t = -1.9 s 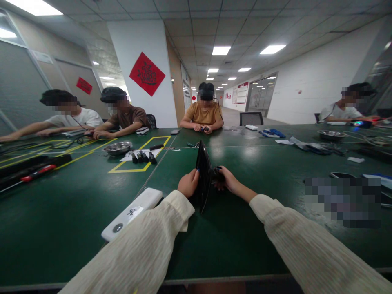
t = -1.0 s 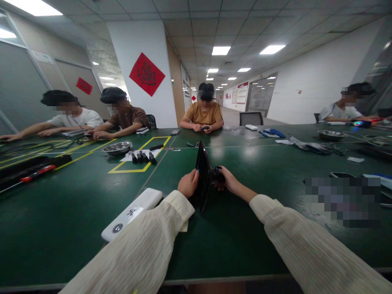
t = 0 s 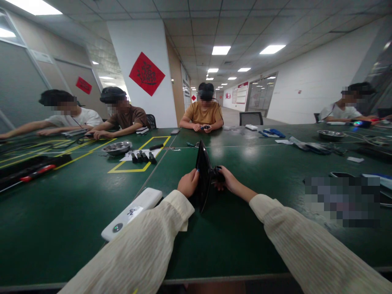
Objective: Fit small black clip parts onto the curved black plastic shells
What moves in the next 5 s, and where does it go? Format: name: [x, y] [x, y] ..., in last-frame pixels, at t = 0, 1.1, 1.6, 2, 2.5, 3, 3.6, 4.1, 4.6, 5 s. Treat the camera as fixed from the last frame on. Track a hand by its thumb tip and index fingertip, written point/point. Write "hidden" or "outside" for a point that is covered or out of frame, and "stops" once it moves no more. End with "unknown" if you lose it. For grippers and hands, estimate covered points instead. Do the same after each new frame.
curved black plastic shell: [203, 177] [200, 174] [202, 175] [203, 175] [204, 175] [210, 173] [202, 176] stops
right hand: [217, 171]/[215, 172] [214, 170]/[217, 160] [218, 172]/[219, 162] stops

